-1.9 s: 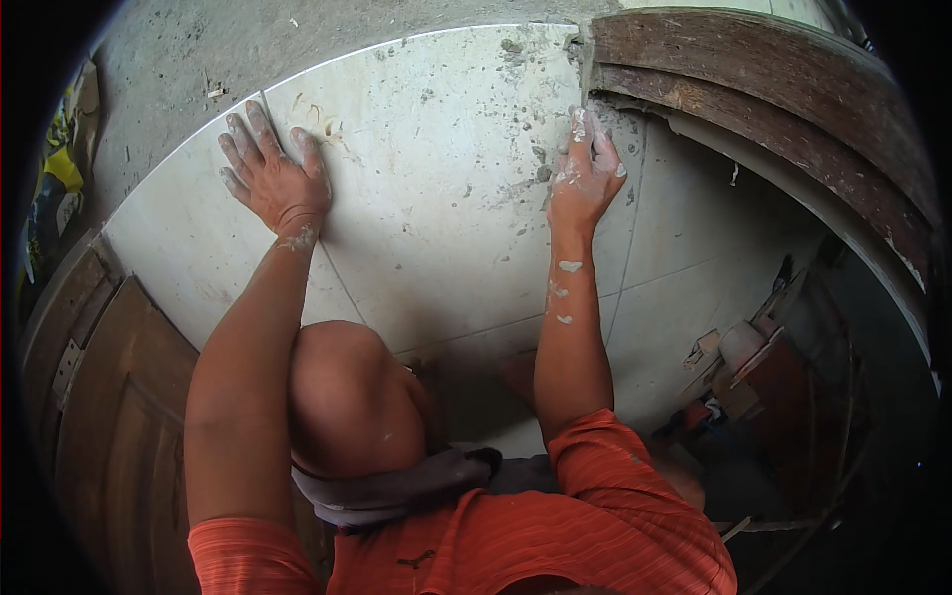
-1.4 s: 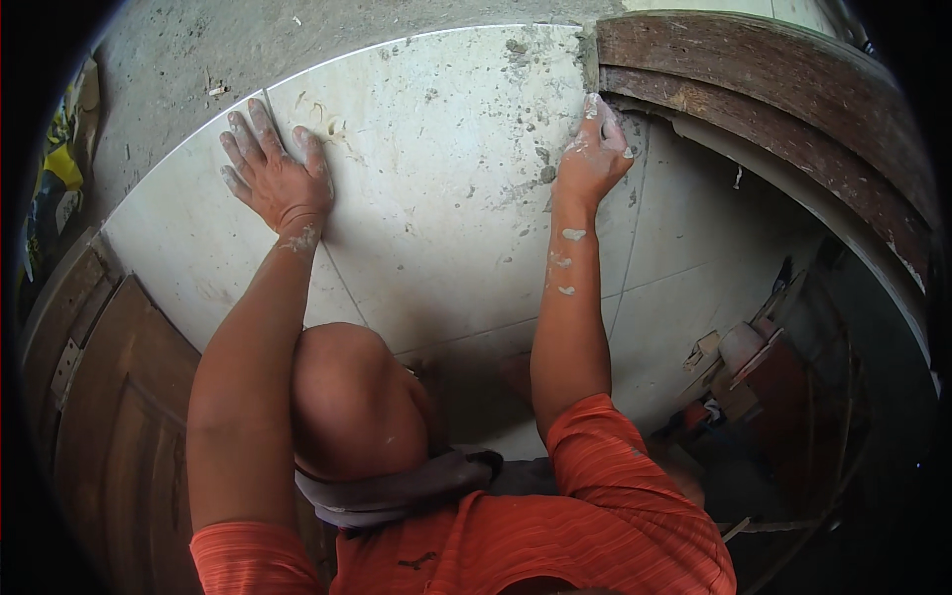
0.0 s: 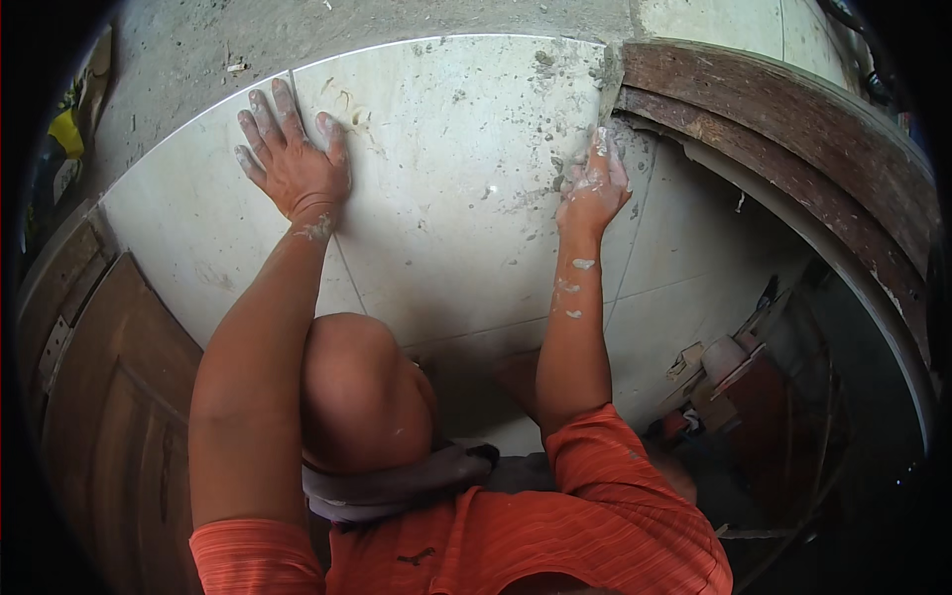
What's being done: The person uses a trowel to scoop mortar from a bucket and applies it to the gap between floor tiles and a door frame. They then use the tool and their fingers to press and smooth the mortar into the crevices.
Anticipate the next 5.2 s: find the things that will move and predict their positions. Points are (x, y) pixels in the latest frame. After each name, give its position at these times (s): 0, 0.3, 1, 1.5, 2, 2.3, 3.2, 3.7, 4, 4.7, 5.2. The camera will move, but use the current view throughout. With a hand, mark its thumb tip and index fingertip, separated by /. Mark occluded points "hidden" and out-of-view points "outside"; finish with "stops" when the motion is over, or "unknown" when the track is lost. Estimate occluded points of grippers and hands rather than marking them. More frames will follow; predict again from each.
metal putty knife: (605, 115) (592, 129) (541, 111) (592, 134) (621, 110) (627, 124) (583, 101) (602, 120) (583, 132) (612, 181) (622, 152)
right hand: (604, 139)/(590, 133) (586, 152)/(594, 145) (548, 124)/(561, 114) (587, 157)/(589, 146) (624, 133)/(629, 119) (628, 152)/(631, 137) (570, 130)/(577, 119) (587, 142)/(606, 132) (575, 150)/(595, 136) (613, 204)/(623, 194) (624, 171)/(630, 163)

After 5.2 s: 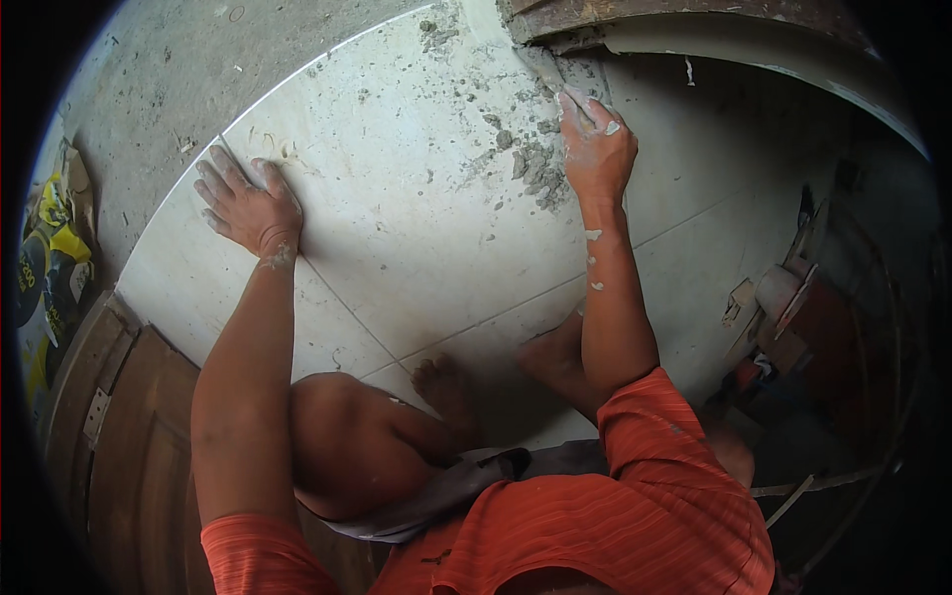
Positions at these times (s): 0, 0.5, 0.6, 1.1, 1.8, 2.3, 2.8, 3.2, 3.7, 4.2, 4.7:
metal putty knife: (558, 86) (524, 116) (561, 112) (544, 105) (505, 49) (503, 87) (508, 94) (486, 65) (525, 39) (537, 68) (602, 117)
right hand: (566, 105)/(573, 95) (556, 133)/(558, 114) (564, 139)/(567, 120) (554, 125)/(557, 108) (520, 72)/(526, 58) (517, 105)/(531, 94) (508, 109)/(519, 93) (492, 84)/(500, 69) (528, 57)/(523, 63) (535, 103)/(531, 104) (603, 133)/(612, 126)

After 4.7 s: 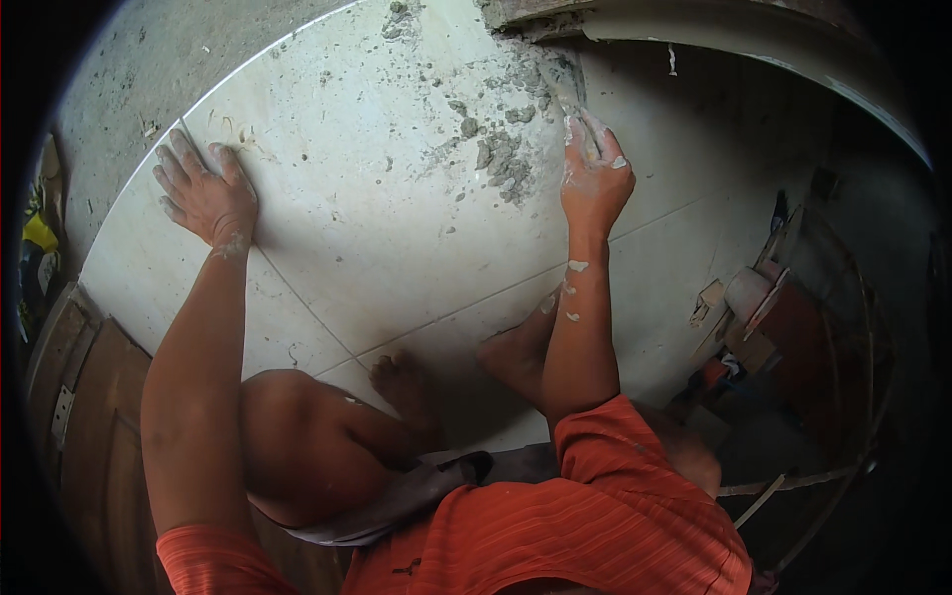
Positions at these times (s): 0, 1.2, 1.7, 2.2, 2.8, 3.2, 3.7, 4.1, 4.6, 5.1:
metal putty knife: (574, 109) (580, 106) (630, 105) (605, 74) (556, 91) (519, 108) (512, 93) (513, 100) (532, 84) (500, 105)
right hand: (574, 125)/(584, 119) (584, 120)/(581, 103) (638, 117)/(638, 105) (613, 88)/(604, 76) (570, 114)/(564, 97) (525, 126)/(533, 114) (516, 113)/(525, 98) (512, 124)/(523, 105) (533, 118)/(543, 97) (511, 136)/(520, 110)

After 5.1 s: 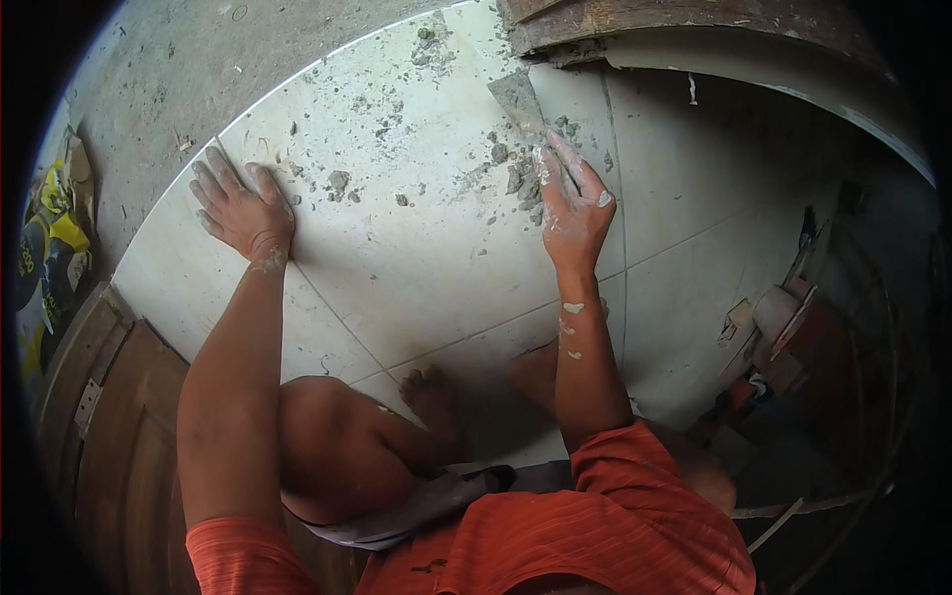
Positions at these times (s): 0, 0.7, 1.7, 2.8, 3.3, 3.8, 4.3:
metal putty knife: (535, 129) (551, 100) (534, 106) (493, 101) (554, 117) (539, 112) (531, 161)
right hand: (547, 161)/(555, 134) (558, 128)/(555, 118) (532, 134)/(526, 117) (519, 118)/(520, 101) (541, 150)/(552, 131) (537, 136)/(552, 118) (530, 182)/(542, 158)

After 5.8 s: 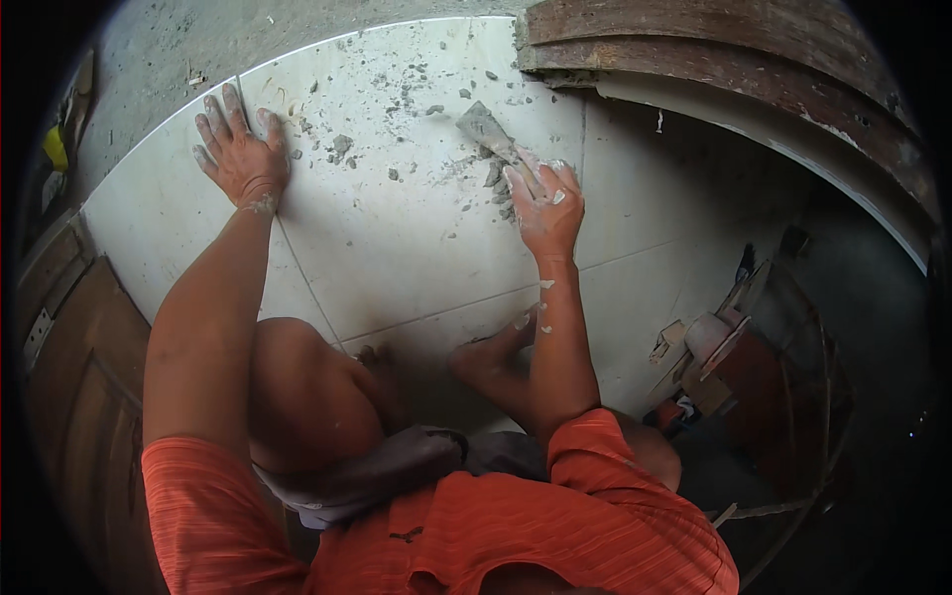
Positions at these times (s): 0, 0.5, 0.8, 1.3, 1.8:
metal putty knife: (507, 150) (520, 212) (552, 322) (588, 502) (621, 507)
left hand: (269, 107)/(231, 82) (242, 111)/(225, 93) (408, 304)/(422, 311) (580, 469)/(584, 486) (643, 509)/(587, 517)
right hand: (533, 179)/(544, 163) (521, 238)/(531, 231) (534, 347)/(531, 341) (621, 523)/(593, 509) (657, 437)/(650, 437)

